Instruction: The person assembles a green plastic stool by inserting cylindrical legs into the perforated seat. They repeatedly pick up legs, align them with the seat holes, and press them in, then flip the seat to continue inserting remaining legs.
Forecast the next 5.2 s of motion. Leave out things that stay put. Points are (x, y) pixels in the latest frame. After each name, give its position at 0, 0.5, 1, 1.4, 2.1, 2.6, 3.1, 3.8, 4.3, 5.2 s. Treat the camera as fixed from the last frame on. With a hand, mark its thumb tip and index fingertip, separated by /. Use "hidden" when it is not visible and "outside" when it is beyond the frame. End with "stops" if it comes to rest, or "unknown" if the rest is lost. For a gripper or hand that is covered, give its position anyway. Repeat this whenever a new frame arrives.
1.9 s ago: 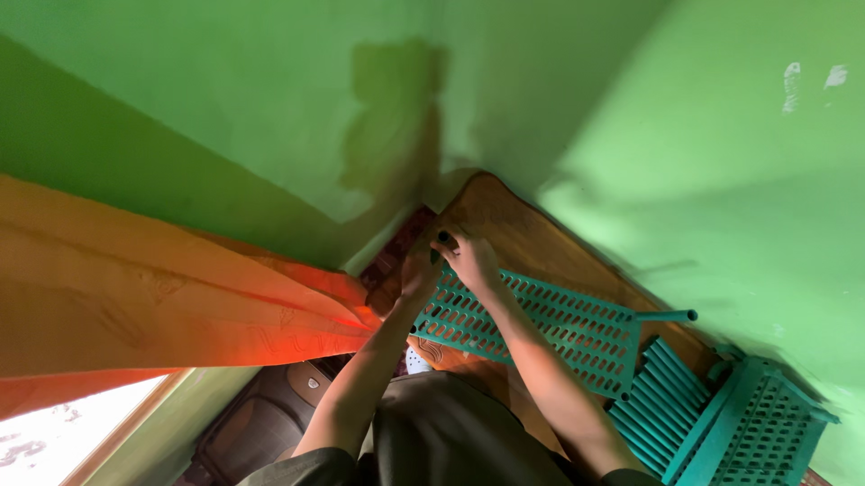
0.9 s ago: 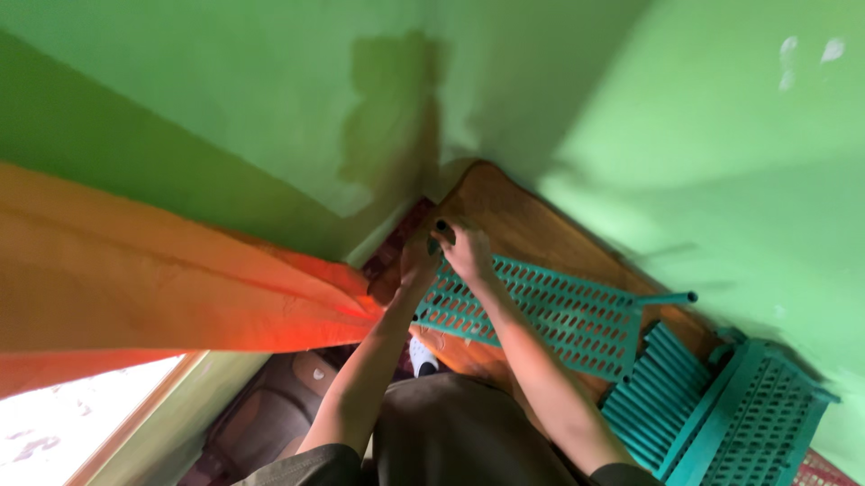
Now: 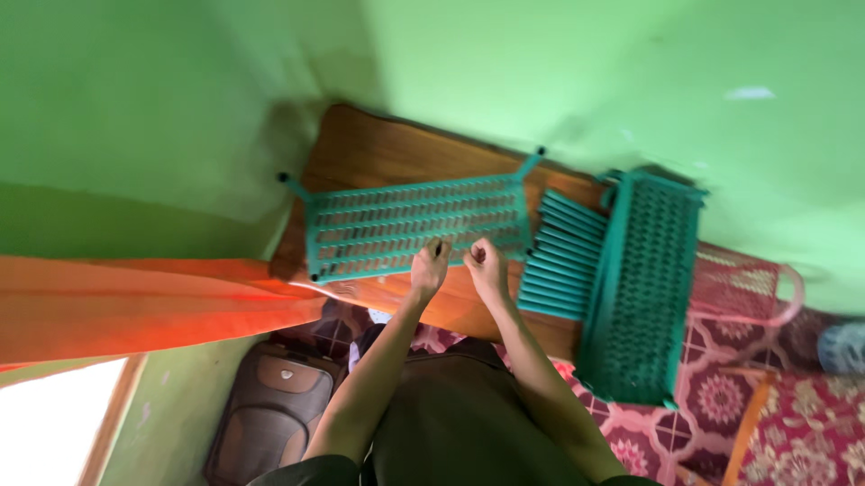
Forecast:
green perforated panel with leg: (416, 227) (416, 227) (416, 227) (416, 227) (416, 227) (416, 227) (423, 227) (423, 223) (425, 228) (435, 237)
green plastic tube leg: (550, 311) (550, 311) (554, 311) (534, 304) (412, 288) (303, 284) (290, 274) (287, 280) (293, 282) (329, 294)
left hand: (448, 241)/(444, 251) (522, 307)/(515, 301) (536, 305)/(530, 304) (524, 295)/(511, 294) (413, 318)/(404, 302) (316, 298)/(302, 287) (308, 285)/(294, 273) (311, 278)/(299, 271) (315, 276)/(306, 272) (469, 309)/(463, 318)
right hand: (465, 251)/(476, 255) (549, 309)/(560, 310) (556, 324)/(565, 317) (543, 317)/(552, 305) (407, 297)/(412, 290) (290, 282)/(288, 274) (279, 270)/(276, 263) (287, 276)/(276, 277) (290, 277)/(280, 277) (494, 314)/(502, 319)

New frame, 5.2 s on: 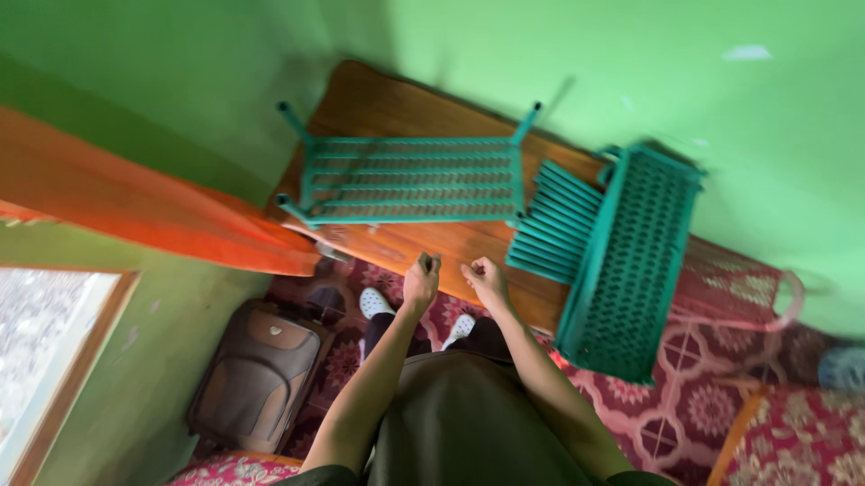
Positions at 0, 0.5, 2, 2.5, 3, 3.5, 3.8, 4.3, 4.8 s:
green perforated panel with leg: (412, 180) (412, 180) (412, 180) (405, 186) (408, 187) (410, 187) (408, 185) (415, 198) (415, 198)
green plastic tube leg: (538, 271) (538, 271) (531, 209) (536, 211) (528, 217) (531, 218) (528, 217) (522, 234) (530, 245)
left hand: (438, 256)/(432, 266) (513, 275)/(509, 263) (547, 200)/(551, 185) (557, 202)/(557, 186) (545, 217)/(549, 204) (542, 217)/(544, 207) (539, 218)/(544, 204) (545, 231)/(552, 214) (589, 315)/(570, 298)
right hand: (462, 265)/(470, 271) (537, 295)/(541, 293) (528, 218)/(531, 205) (528, 221)/(535, 214) (525, 218)/(530, 213) (524, 222)/(529, 216) (517, 220)/(524, 212) (524, 246)/(532, 242) (615, 318)/(621, 311)

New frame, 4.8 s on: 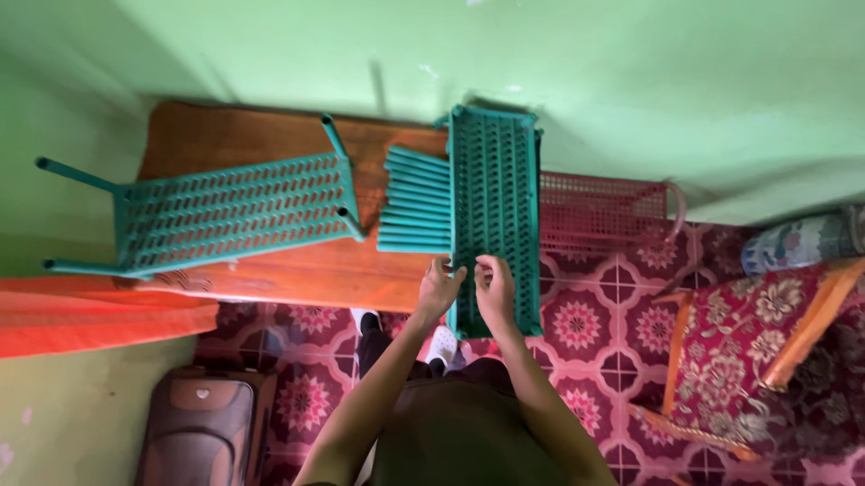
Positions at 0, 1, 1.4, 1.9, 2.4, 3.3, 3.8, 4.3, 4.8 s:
green perforated panel: (495, 219) (488, 204) (452, 190) (361, 200) (291, 282) (214, 188) (191, 173) (195, 180) (193, 182)
left hand: (464, 270)/(446, 260) (462, 276)/(454, 262) (437, 279)/(425, 263) (349, 304)/(357, 285) (300, 342)/(303, 325) (214, 232)/(195, 220) (209, 205)/(185, 202) (205, 210)/(186, 205) (197, 208)/(181, 205)
right hand: (477, 266)/(480, 258) (455, 344)/(485, 293) (461, 318)/(455, 296) (421, 317)/(423, 303) (417, 326)/(412, 301) (372, 128)/(371, 127) (346, 98)/(347, 103) (345, 100)/(345, 102) (333, 93)/(334, 103)

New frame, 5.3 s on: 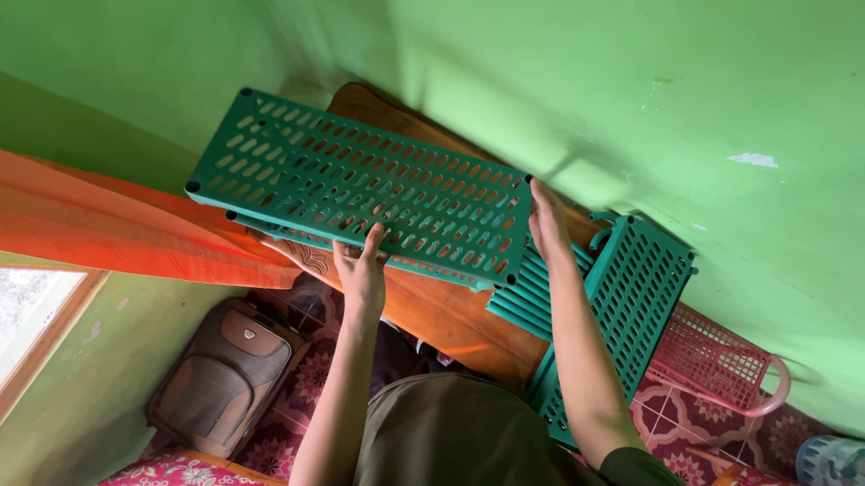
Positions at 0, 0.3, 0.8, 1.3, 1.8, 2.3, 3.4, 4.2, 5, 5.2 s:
left hand: (377, 227)/(358, 211) (381, 233)/(364, 221) (385, 230)/(364, 216) (380, 234)/(362, 220) (372, 237)/(358, 227) (415, 252)/(412, 248) (493, 288)/(481, 304) (505, 190)/(502, 191) (513, 179)/(512, 170) (503, 216)/(506, 189)
right hand: (537, 183)/(521, 182) (537, 177)/(523, 180) (538, 182)/(523, 182) (536, 178)/(523, 174) (521, 180)/(518, 178) (528, 220)/(533, 211) (504, 277)/(507, 258) (514, 196)/(507, 192) (522, 186)/(506, 194) (512, 222)/(502, 225)

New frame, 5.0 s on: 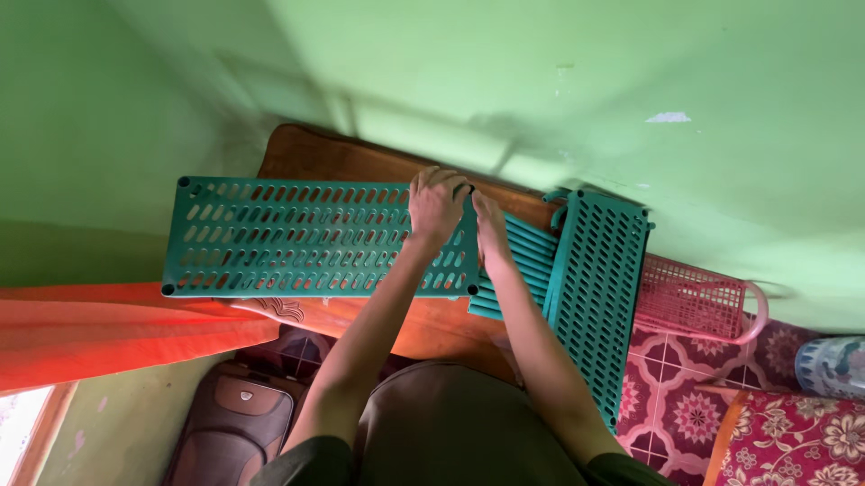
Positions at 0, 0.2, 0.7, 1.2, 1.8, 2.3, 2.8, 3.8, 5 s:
green plastic tube leg: hidden hidden (242, 291) (242, 291) (242, 291) (249, 317) (246, 322) (237, 325) (226, 309)
green perforated panel: (324, 236) (326, 227) (326, 227) (326, 227) (278, 223) (254, 250) (251, 248) (266, 243) (281, 235)
left hand: (466, 188)/(463, 179) (465, 227)/(461, 201) (455, 269)/(455, 253) (324, 282)/(302, 271) (171, 299)/(199, 278) (196, 316)/(223, 312) (204, 319)/(225, 311) (202, 324)/(226, 313) (204, 299)/(208, 290)
right hand: (477, 192)/(464, 203) (476, 230)/(468, 234) (484, 204)/(479, 222) (449, 229)/(464, 219) (277, 265)/(286, 268) (226, 301)/(238, 291) (227, 303)/(237, 295) (227, 309)/(242, 300) (197, 294)/(220, 278)

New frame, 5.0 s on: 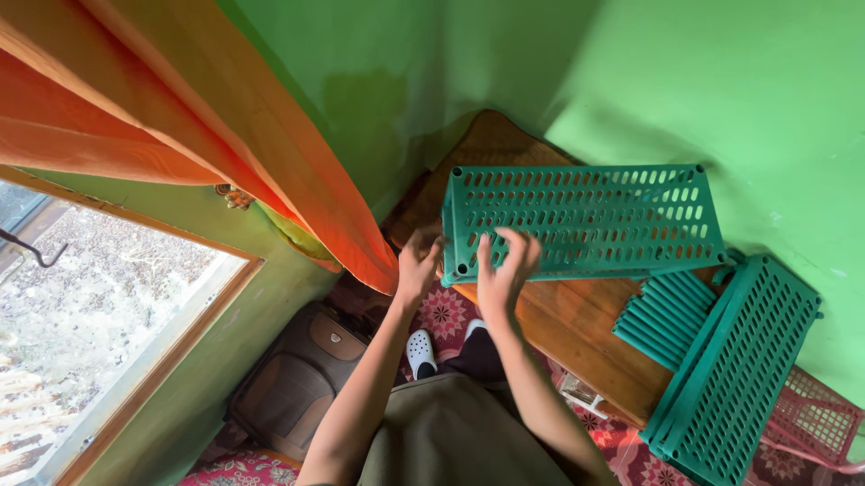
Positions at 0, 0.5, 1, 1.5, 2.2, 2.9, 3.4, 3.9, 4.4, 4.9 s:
green perforated panel: (584, 220) (583, 204) (579, 204) (581, 208) (584, 211) (569, 219) (579, 222) (579, 222) (586, 239) (613, 253)
left hand: (440, 242)/(439, 235) (449, 177)/(449, 158) (452, 165)/(451, 159) (457, 160)/(454, 156) (461, 198)/(453, 196) (465, 199)/(444, 180) (614, 292)/(623, 264) (710, 280)/(713, 243) (718, 283)/(723, 250) (729, 308)/(735, 296)
right hand: (480, 240)/(503, 234) (459, 159)/(463, 152) (461, 164)/(460, 161) (461, 163)/(462, 160) (499, 157)/(501, 148) (600, 270)/(617, 262) (701, 278)/(698, 273) (719, 258)/(710, 249) (715, 244)/(698, 236) (711, 280)/(699, 267)

